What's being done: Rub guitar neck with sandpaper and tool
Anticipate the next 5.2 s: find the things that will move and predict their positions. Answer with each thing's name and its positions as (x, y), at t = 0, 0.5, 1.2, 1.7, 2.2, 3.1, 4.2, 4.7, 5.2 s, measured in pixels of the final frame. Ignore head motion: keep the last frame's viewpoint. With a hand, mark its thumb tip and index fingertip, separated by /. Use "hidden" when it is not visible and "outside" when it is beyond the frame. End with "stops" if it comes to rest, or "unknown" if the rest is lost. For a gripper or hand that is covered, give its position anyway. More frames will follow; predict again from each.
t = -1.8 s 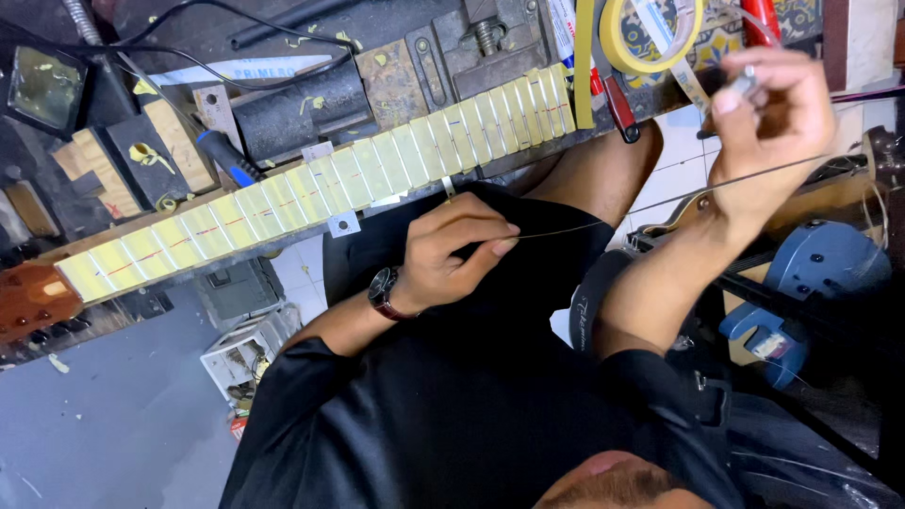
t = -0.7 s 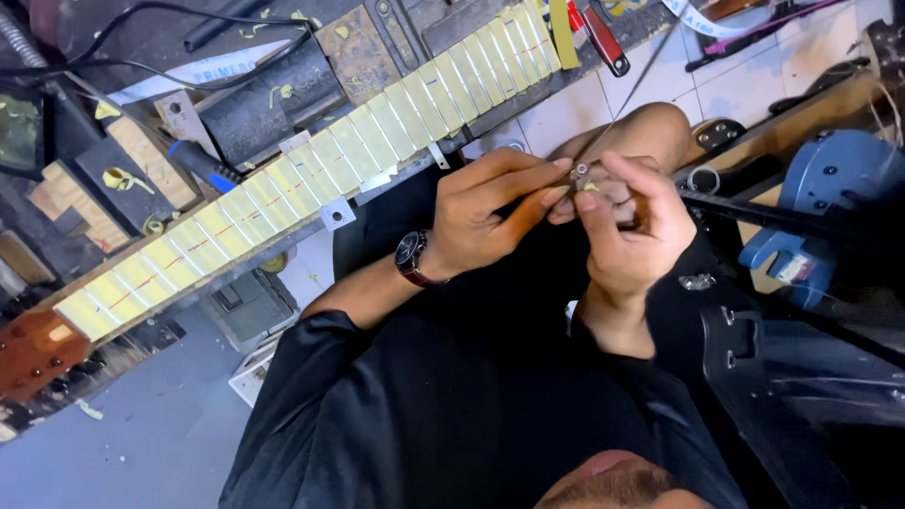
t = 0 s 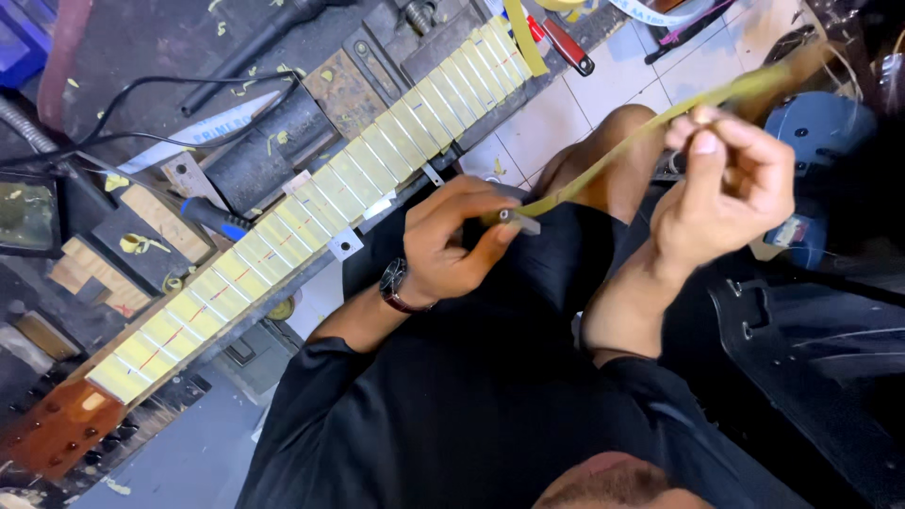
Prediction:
long yellow-backed grey sandpaper strip: (658, 122) (693, 102) (625, 88) (637, 46) (674, 117) (714, 205) (606, 239) (551, 181) (538, 180)
small metal fret tool: (505, 216) (496, 168) (555, 143) (575, 156) (561, 183) (552, 197) (522, 182) (543, 76) (538, 74)
left hand: (510, 223)/(513, 203) (504, 175)/(501, 154) (555, 138)/(560, 116) (563, 159)/(576, 142) (571, 191)/(567, 169) (567, 209)/(564, 187) (517, 173)/(514, 182) (432, 130)/(413, 119) (427, 116)/(409, 109)
right hand: (712, 127)/(722, 126) outside (556, 156)/(569, 137) (565, 168)/(583, 153) (562, 178)/(566, 181) (551, 246)/(577, 178) (548, 168)/(516, 194) (533, 74)/(547, 79) (531, 75)/(546, 73)

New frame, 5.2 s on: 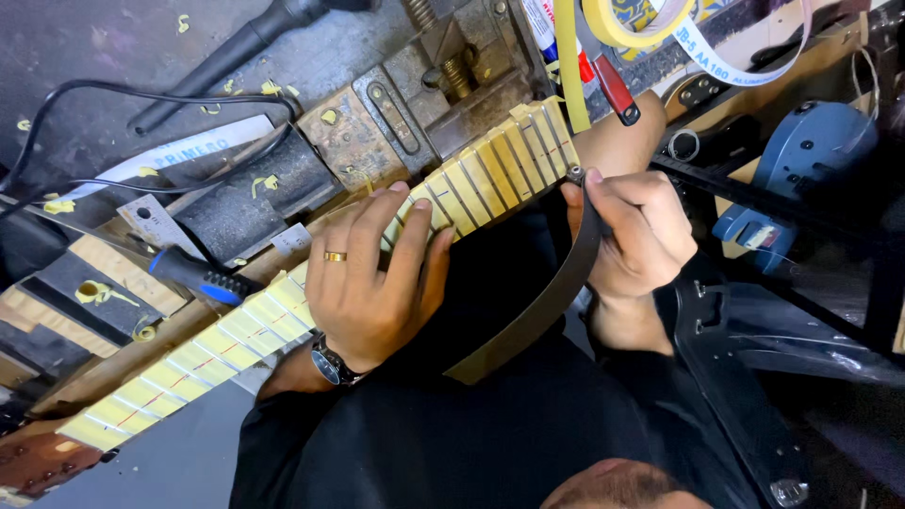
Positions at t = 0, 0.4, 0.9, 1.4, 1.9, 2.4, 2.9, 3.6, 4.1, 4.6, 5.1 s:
long yellow-backed grey sandpaper strip: (554, 297) (497, 228) (548, 278) (530, 260) (477, 196) (483, 192) (547, 281) (501, 220) (553, 280) (558, 289) (529, 252)
small metal fret tool: (575, 174) (544, 102) (573, 173) (565, 155) (536, 80) (537, 86) (572, 164) (548, 109) (574, 171) (574, 179) (564, 142)
left hand: (446, 227)/(425, 207) (453, 224)/(428, 214) (446, 219)/(429, 211) (488, 237)/(417, 176) (409, 206)/(419, 182) (414, 200)/(421, 180) (484, 237)/(421, 183) (409, 208)/(421, 181) (485, 231)/(418, 181) (480, 239)/(417, 184) (476, 239)/(414, 178)
right hand: (567, 171)/(585, 178) (550, 114)/(554, 105) (574, 178)/(582, 179) (559, 153)/(575, 148) (561, 88)/(544, 96) (569, 122)/(548, 92) (570, 173)/(581, 170) (567, 120)/(557, 119) (570, 182)/(582, 176) (569, 189)/(585, 183) (564, 143)/(570, 142)

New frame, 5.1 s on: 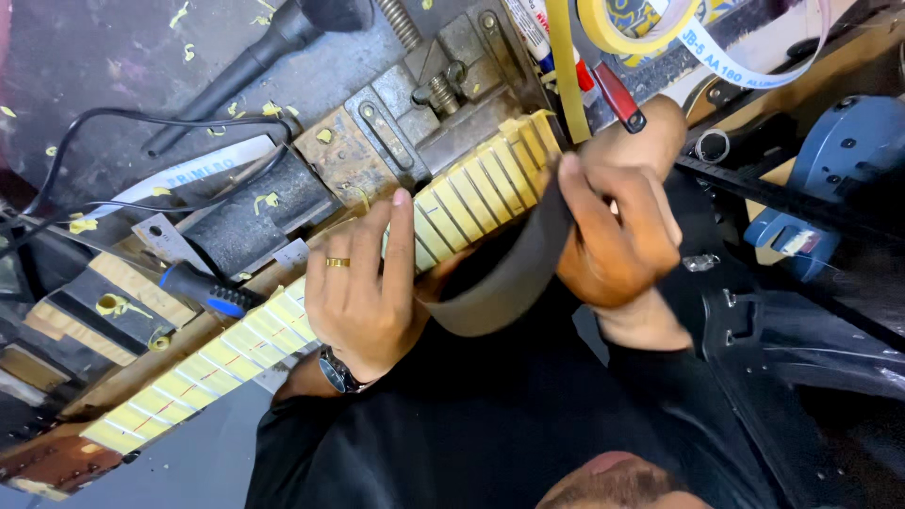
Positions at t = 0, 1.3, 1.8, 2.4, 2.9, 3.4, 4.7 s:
long yellow-backed grey sandpaper strip: (520, 271) (535, 315) (617, 411) (615, 408) (691, 326) (683, 402) (647, 407)
small metal fret tool: (554, 160) (561, 219) (585, 295) (564, 295) (574, 292) (571, 310) (550, 347)
left hand: (463, 260)/(402, 198) (475, 253)/(406, 200) (477, 237)/(400, 180) (543, 354)/(535, 310) (566, 320)/(564, 308) (567, 329)/(574, 304) (563, 359)/(562, 332)
right hand: (556, 160)/(560, 159) (570, 221)/(569, 223) (582, 302)/(597, 290) (561, 301)/(570, 282) (555, 320)/(622, 247) (536, 303)/(575, 298) (582, 361)/(564, 337)

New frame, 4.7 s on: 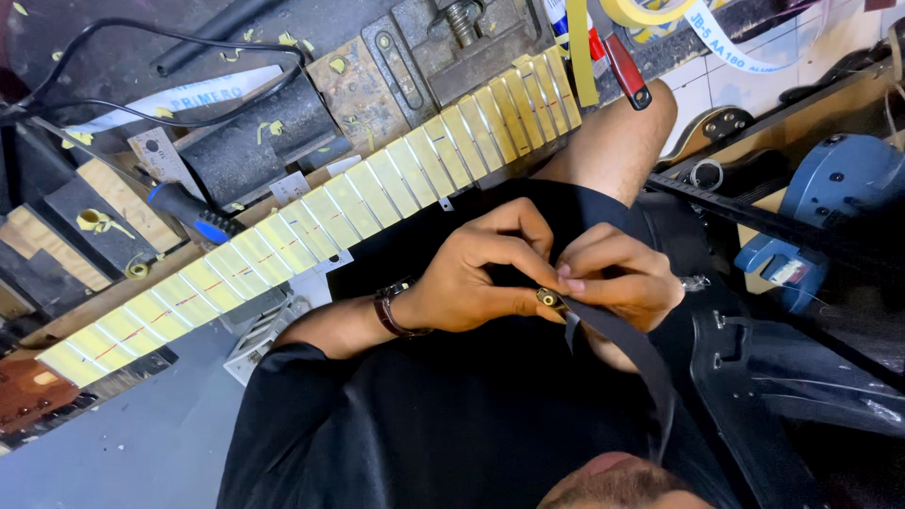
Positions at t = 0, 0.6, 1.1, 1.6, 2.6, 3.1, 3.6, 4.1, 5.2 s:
long yellow-backed grey sandpaper strip: (643, 361) (593, 369) (605, 305) (560, 274) (494, 217) (480, 155) (486, 155) (501, 228) (538, 267)
small metal fret tool: (547, 298) (561, 236) (573, 180) (571, 147) (543, 76) (522, 36) (525, 44) (547, 119) (567, 165)
left hand: (560, 310)/(561, 283) (543, 263)/(521, 285) (491, 200)/(461, 153) (483, 178)/(454, 141) (491, 180)/(453, 132) (443, 152)/(453, 129) (441, 162)/(453, 127) (477, 172)/(456, 135) (495, 186)/(459, 141)
right hand: (579, 312)/(562, 292) (559, 264)/(521, 262) (562, 182)/(584, 181) (562, 150)/(580, 141) (545, 93)/(551, 81) (524, 53)/(528, 52) (528, 69)/(533, 55) (547, 133)/(557, 113) (562, 170)/(574, 165)

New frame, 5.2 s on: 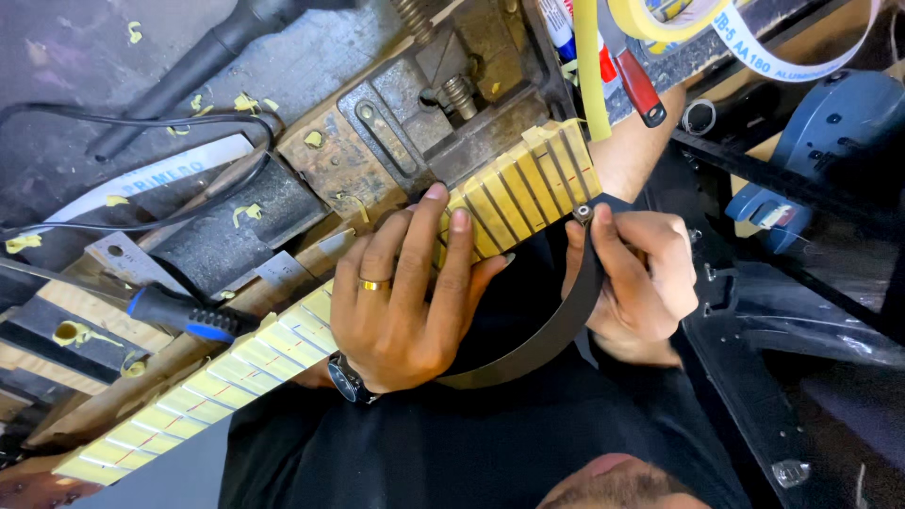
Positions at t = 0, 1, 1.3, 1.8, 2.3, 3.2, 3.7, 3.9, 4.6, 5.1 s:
long yellow-backed grey sandpaper strip: (559, 331) (520, 265) (561, 336) (567, 350) (545, 322) (513, 272) (558, 362) (595, 378) (666, 380) (689, 407)
small metal fret tool: (583, 213) (546, 140) (570, 194) (572, 206) (565, 182) (549, 139) (567, 267) (573, 279) (581, 296) (588, 300)
left hand: (509, 260)/(465, 215) (488, 260)/(457, 216) (506, 257)/(461, 212) (501, 257)/(457, 218) (496, 254)/(455, 216) (482, 252)/(456, 211) (494, 243)/(455, 213) (532, 292)/(506, 255) (588, 322)/(589, 305) (589, 310)/(595, 300)
right hand: (577, 217)/(591, 216) (560, 159)/(552, 142) (571, 195)/(578, 196) (572, 202)/(583, 209) (585, 187)/(571, 185) (573, 181)/(557, 146) (562, 269)/(579, 267) (568, 289)/(581, 269) (603, 328)/(586, 266) (571, 314)/(603, 283)

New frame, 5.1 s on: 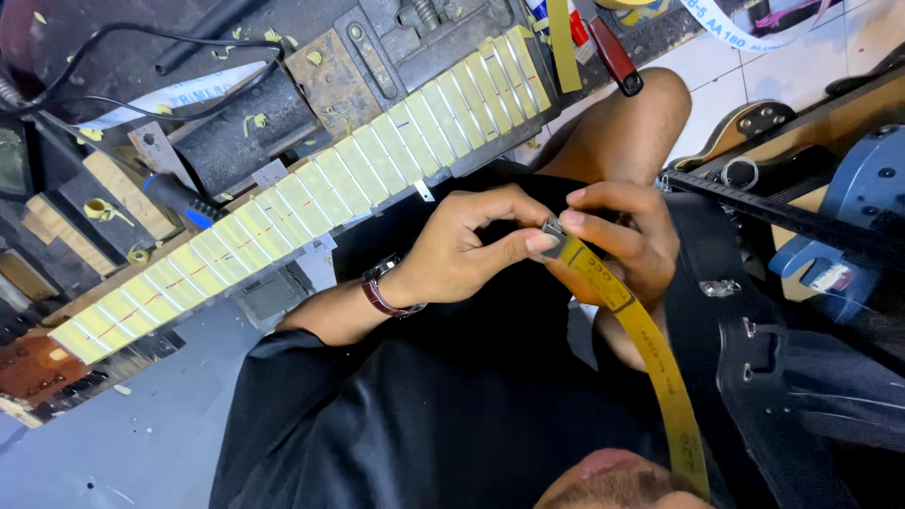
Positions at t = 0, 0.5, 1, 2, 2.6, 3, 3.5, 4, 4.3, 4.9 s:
long yellow-backed grey sandpaper strip: (655, 353) (673, 322) (661, 315) (691, 284) (683, 290) (649, 296) (653, 303) (638, 317) (629, 318) (633, 279)
small metal fret tool: (553, 232) (543, 232) (551, 233) (556, 234) (584, 254) hidden hidden hidden hidden (533, 143)
left hand: (550, 235)/(559, 231) (544, 250)/(540, 224) (555, 244)/(552, 226) (567, 240)/(568, 232) (599, 265)/(593, 246) (600, 233)/(587, 232) (602, 220)/(575, 244) (582, 230)/(571, 251) (552, 275)/(547, 269) (456, 155)/(415, 107)
right hand: (539, 255)/(568, 215) (522, 237)/(551, 216) (545, 258)/(560, 231) (544, 244)/(581, 222) (576, 259)/(588, 253) (595, 241)/(583, 237) (584, 240)/(581, 237) (563, 244)/(564, 235) (547, 267)/(550, 262) (533, 143)/(540, 138)

